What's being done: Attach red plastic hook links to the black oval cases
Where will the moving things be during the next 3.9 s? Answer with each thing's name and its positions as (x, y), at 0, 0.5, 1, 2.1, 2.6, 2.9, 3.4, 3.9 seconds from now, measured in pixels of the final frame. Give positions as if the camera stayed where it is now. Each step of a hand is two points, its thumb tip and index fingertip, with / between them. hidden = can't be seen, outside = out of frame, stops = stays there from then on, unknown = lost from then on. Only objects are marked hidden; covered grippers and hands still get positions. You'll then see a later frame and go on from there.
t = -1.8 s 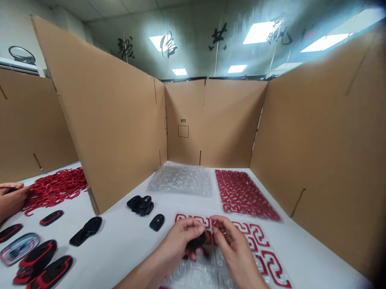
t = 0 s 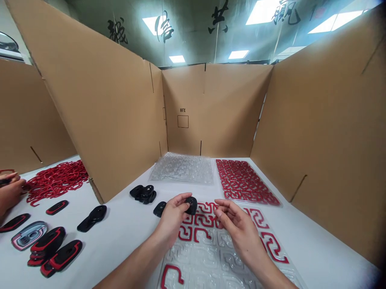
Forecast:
black oval case: (191, 206) (166, 193) (163, 199) (164, 205) hidden hidden hidden hidden
red plastic hook link: (213, 210) (213, 211) (209, 217) (206, 219) (206, 218) (205, 218) (206, 220) (219, 210)
bunch of black oval cases: (138, 192) (138, 192) (138, 192) (138, 192) (138, 192) (138, 192) (138, 192) (128, 193)
left hand: (193, 202)/(192, 194) (174, 187)/(171, 186) (168, 203)/(172, 192) (162, 211)/(166, 196) (164, 201)/(169, 194) (166, 199)/(170, 192) (161, 196)/(162, 191) (159, 195)/(161, 187)
right hand: (215, 209)/(213, 204) (216, 213)/(213, 208) (214, 217)/(208, 216) (213, 217)/(207, 218) (213, 217)/(207, 217) (212, 217)/(207, 218) (213, 216)/(206, 217) (224, 207)/(220, 203)

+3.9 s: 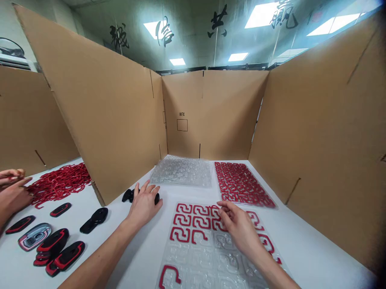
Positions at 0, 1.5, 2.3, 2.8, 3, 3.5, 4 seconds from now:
red plastic hook link: (215, 213) (203, 218) (212, 215) (205, 218) (203, 221) (199, 224) (202, 233)
left hand: (158, 198)/(160, 189) (200, 211)/(197, 213) (188, 196)/(190, 202) (201, 218)/(203, 223) (198, 217)/(201, 220) (198, 220)/(199, 221) (193, 204)/(192, 210)
right hand: (220, 210)/(216, 206) (206, 223)/(203, 214) (210, 227)/(206, 217) (205, 227)/(203, 231) (201, 229)/(200, 232) (204, 228)/(200, 229) (210, 242)/(201, 231)

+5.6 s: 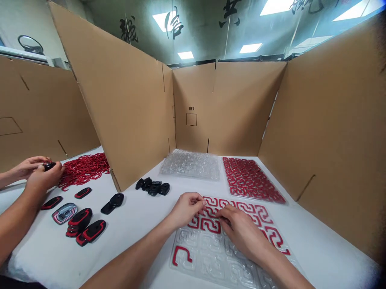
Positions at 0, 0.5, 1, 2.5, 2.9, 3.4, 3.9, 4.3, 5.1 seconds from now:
bunch of black oval cases: (159, 189) (159, 189) (159, 189) (161, 185) (170, 196) (173, 198) (166, 201) (164, 202) (169, 201)
left hand: (208, 201)/(205, 207) (200, 208)/(204, 211) (198, 212)/(204, 214) (173, 183)/(172, 185) (180, 192)/(179, 195) (171, 192)/(171, 191) (151, 207)/(155, 195) (156, 218)/(161, 203) (161, 216)/(166, 202)
right hand: (223, 221)/(215, 222) (225, 218)/(218, 220) (224, 217)/(219, 221) (223, 217)/(217, 220) (208, 221)/(200, 217) (180, 210)/(177, 201) (177, 209)/(173, 199) (170, 205)/(164, 195) (178, 201)/(171, 197)

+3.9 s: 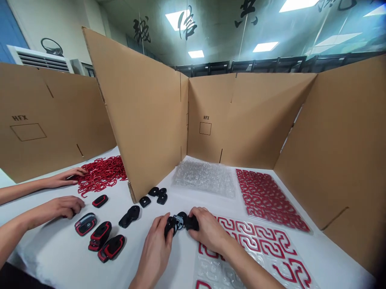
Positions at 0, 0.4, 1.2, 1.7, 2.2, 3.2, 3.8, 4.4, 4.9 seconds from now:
bunch of black oval cases: (181, 223) (179, 223) (183, 221) (176, 232) (182, 225) (185, 220) (184, 224) (186, 224) (189, 220)
left hand: (166, 228)/(169, 214) (170, 239)/(174, 221) (176, 237)/(179, 220) (167, 249)/(172, 230) (167, 227)/(168, 219) (132, 201)/(135, 203) (139, 217)/(138, 217) (182, 226)/(189, 217) (177, 206)/(177, 199)
right hand: (193, 233)/(188, 220) (185, 227)/(179, 214) (193, 223)/(185, 216) (177, 226)/(177, 224) (190, 220)/(183, 215) (194, 231)/(185, 215) (196, 237)/(182, 219) (196, 233)/(186, 216) (197, 227)/(190, 204)

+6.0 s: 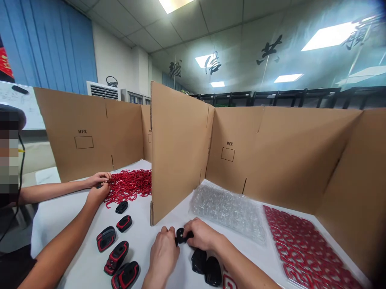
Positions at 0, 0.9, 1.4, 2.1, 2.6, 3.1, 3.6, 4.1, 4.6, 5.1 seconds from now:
bunch of black oval cases: (206, 267) (206, 267) (206, 267) (206, 267) (206, 267) (206, 267) (206, 267) (202, 265) (193, 260) (193, 262)
bunch of black oval cases: (181, 236) (186, 237) (185, 237) (186, 226) (194, 234) (195, 234) (195, 235) (195, 234) (194, 234) (193, 242)
left hand: (174, 244)/(176, 236) (179, 231)/(181, 228) (177, 247)/(184, 229) (178, 228)/(174, 216) (197, 240)/(191, 227) (197, 239)/(194, 226) (199, 241)/(193, 223) (191, 242)/(195, 229) (193, 242)/(195, 226) (192, 243)/(194, 237)
right hand: (190, 243)/(182, 238) (191, 246)/(190, 236) (186, 237)/(186, 229) (194, 218)/(192, 216) (196, 225)/(197, 223) (196, 231)/(196, 228) (210, 260)/(203, 233) (216, 282)/(203, 252) (189, 280)/(198, 253) (201, 277)/(198, 252)

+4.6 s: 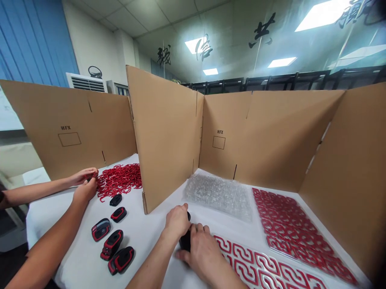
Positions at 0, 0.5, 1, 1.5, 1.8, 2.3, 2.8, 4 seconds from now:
bunch of black oval cases: (186, 240) (187, 242) (187, 240) (185, 239) (185, 239) (185, 236) (192, 237) (195, 236)
bunch of black oval cases: (188, 218) (186, 225) (184, 226) (184, 226) (183, 226) (183, 227) (181, 230) (179, 229)
left hand: (186, 224)/(188, 211) (185, 226)/(187, 221) (177, 232)/(184, 222) (178, 233)/(185, 225) (177, 231)/(183, 226) (176, 236)/(185, 219) (175, 241)/(173, 213) (172, 250)/(167, 223)
right hand: (182, 257)/(191, 234) (193, 253)/(191, 233) (192, 252)/(191, 230) unknown

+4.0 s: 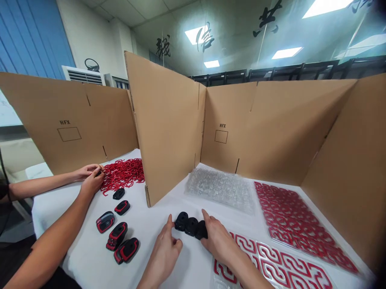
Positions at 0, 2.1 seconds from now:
bunch of black oval cases: (197, 229) (176, 221)
bunch of black oval cases: (182, 222) (163, 214)
right hand: (207, 242)/(202, 210) (184, 232)/(182, 204)

